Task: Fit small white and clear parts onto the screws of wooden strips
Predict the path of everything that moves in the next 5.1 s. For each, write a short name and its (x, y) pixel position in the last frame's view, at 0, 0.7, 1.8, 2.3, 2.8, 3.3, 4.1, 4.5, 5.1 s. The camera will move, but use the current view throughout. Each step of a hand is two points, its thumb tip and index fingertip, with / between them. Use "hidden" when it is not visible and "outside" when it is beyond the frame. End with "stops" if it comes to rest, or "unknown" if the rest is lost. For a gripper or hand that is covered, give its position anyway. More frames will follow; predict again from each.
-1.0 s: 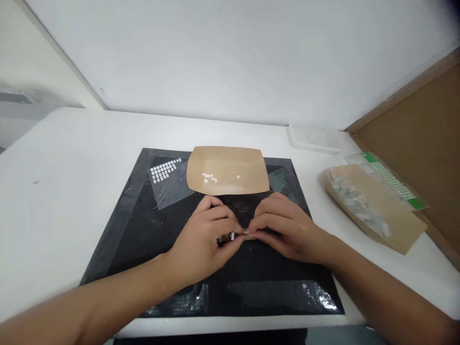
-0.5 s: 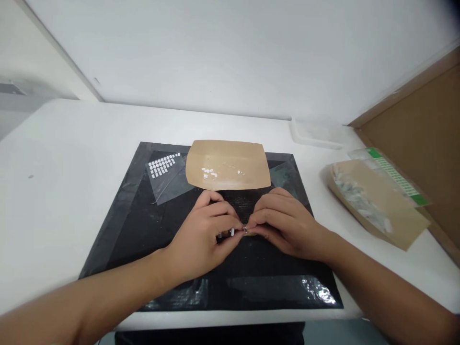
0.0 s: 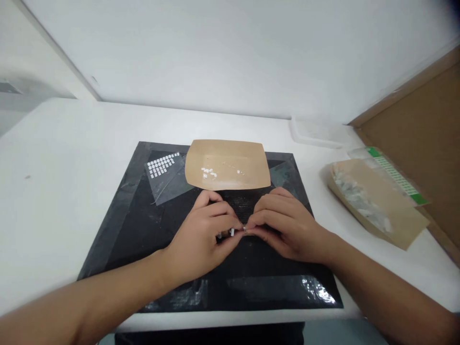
left hand: (244, 229)/(245, 235) (243, 230)/(245, 235) (243, 230)/(246, 235) (241, 229)/(241, 237) (252, 251)/(246, 228) (167, 161)/(167, 165) (171, 171)/(168, 176) (169, 169)/(164, 176) (162, 161)/(157, 166)
right hand: (251, 229)/(251, 227) (252, 228)/(250, 229) (246, 232)/(248, 228) (246, 231)/(248, 228) (243, 234)/(248, 231) (255, 218)/(252, 218) (262, 206)/(255, 200) (263, 207)/(256, 196) (264, 206)/(257, 196)

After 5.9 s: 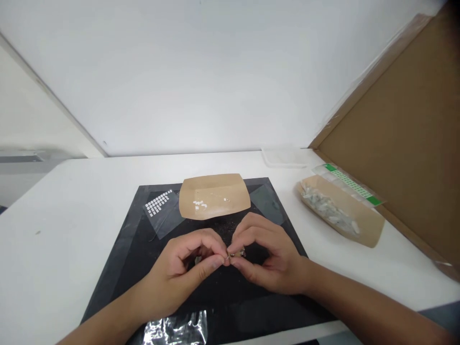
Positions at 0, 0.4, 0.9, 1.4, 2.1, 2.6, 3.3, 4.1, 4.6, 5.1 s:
small white square part: (228, 255) (229, 255) (230, 256) (247, 246) (248, 250) (245, 250) (243, 249) (243, 249) (244, 249) hidden
left hand: (221, 255)/(226, 262) (224, 253)/(226, 259) (226, 253)/(227, 260) (236, 272)/(236, 242) (242, 261)/(240, 253) (241, 253)/(245, 253) (242, 249)/(245, 254) stops
right hand: (234, 261)/(231, 255) (231, 259)/(233, 254) (234, 259)/(235, 259) (254, 246)/(256, 249) (254, 249)/(259, 253) (251, 253)/(253, 254) (250, 249)/(252, 252) (249, 250)/(252, 253) (249, 254)/(252, 256) (246, 247)/(251, 247)

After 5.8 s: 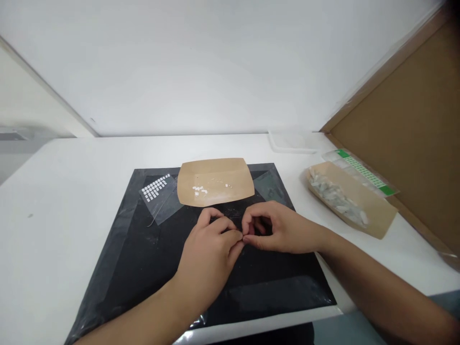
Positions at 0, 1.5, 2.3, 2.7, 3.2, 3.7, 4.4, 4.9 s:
left hand: (242, 238)/(243, 243) (229, 251)/(230, 235) (226, 244)/(221, 232) (219, 234)/(214, 237) (222, 251)/(224, 248) (222, 243)/(224, 246) (222, 242)/(225, 248) (227, 239)/(233, 236)
right hand: (246, 242)/(247, 237) (248, 247)/(245, 239) (234, 237)/(240, 238) (238, 234)/(241, 237) (236, 238)/(242, 238) (241, 244)/(238, 238) (238, 242)/(236, 235) (234, 257)/(235, 251)

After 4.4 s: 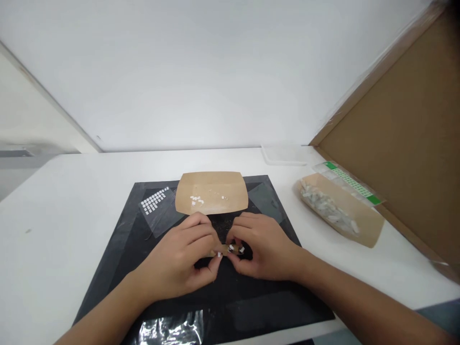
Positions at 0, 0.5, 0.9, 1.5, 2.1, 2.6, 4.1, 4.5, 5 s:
small metallic piece with white tab: (219, 254) (225, 249) (234, 251) (237, 253) (236, 247) stops
left hand: (218, 253)/(221, 259) (222, 249)/(228, 245) (228, 255)/(232, 252) (226, 251)/(236, 250) (225, 248)/(232, 244) (226, 248)/(237, 246) (224, 247)/(235, 244) (226, 248)/(236, 245) (228, 252)/(237, 244)
right hand: (234, 253)/(232, 246) (229, 266)/(230, 261) (238, 255)/(238, 261) (239, 261)/(246, 267) (238, 252)/(245, 261) (236, 252)/(248, 255) (235, 257)/(248, 269) (238, 253)/(244, 265) (242, 253)/(241, 272)

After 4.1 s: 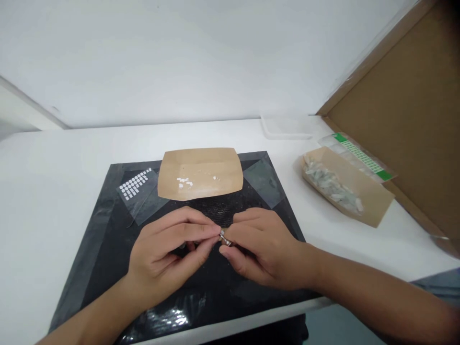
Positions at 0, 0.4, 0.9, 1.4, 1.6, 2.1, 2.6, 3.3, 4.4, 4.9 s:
small metallic piece with white tab: (225, 239) (227, 236) (225, 237) (221, 249) (221, 248) (227, 237) (228, 239) (225, 237) (227, 243) (229, 228)
left hand: (211, 237)/(223, 235) (214, 238)/(224, 236) (214, 243)/(224, 236) (214, 249)/(224, 246) (214, 248)/(221, 245) (215, 240)/(223, 238) (214, 244)/(226, 242) (214, 239)/(222, 242) (213, 235)/(218, 243) (181, 204)/(185, 202)
right hand: (223, 250)/(239, 259) (227, 244)/(235, 255) (230, 246)/(230, 265) (224, 253)/(248, 284) (226, 251)/(235, 283) (227, 240)/(229, 248) (226, 242)/(239, 258) (225, 244)/(222, 254) (225, 249)/(217, 259) (229, 232)/(223, 235)

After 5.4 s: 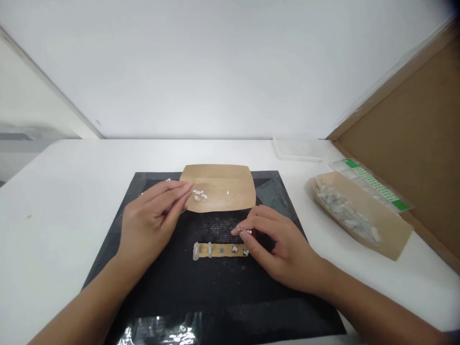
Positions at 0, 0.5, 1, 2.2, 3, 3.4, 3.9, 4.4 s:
small metallic piece with white tab: (244, 231) (240, 230) (235, 245) (225, 253) stops
left hand: (185, 194)/(195, 186) (216, 229)/(219, 210) (228, 251)/(235, 236) (225, 252)/(229, 253) (221, 251)/(223, 253) (223, 251)/(224, 252) (221, 253)/(224, 249) (180, 194)/(177, 202)
right hand: (243, 234)/(236, 236) (239, 234)/(228, 227) (235, 248)/(231, 251) (235, 267)/(228, 239) (233, 263)/(229, 247) (233, 262)/(229, 246) (233, 263)/(230, 246) (234, 266)/(230, 246)

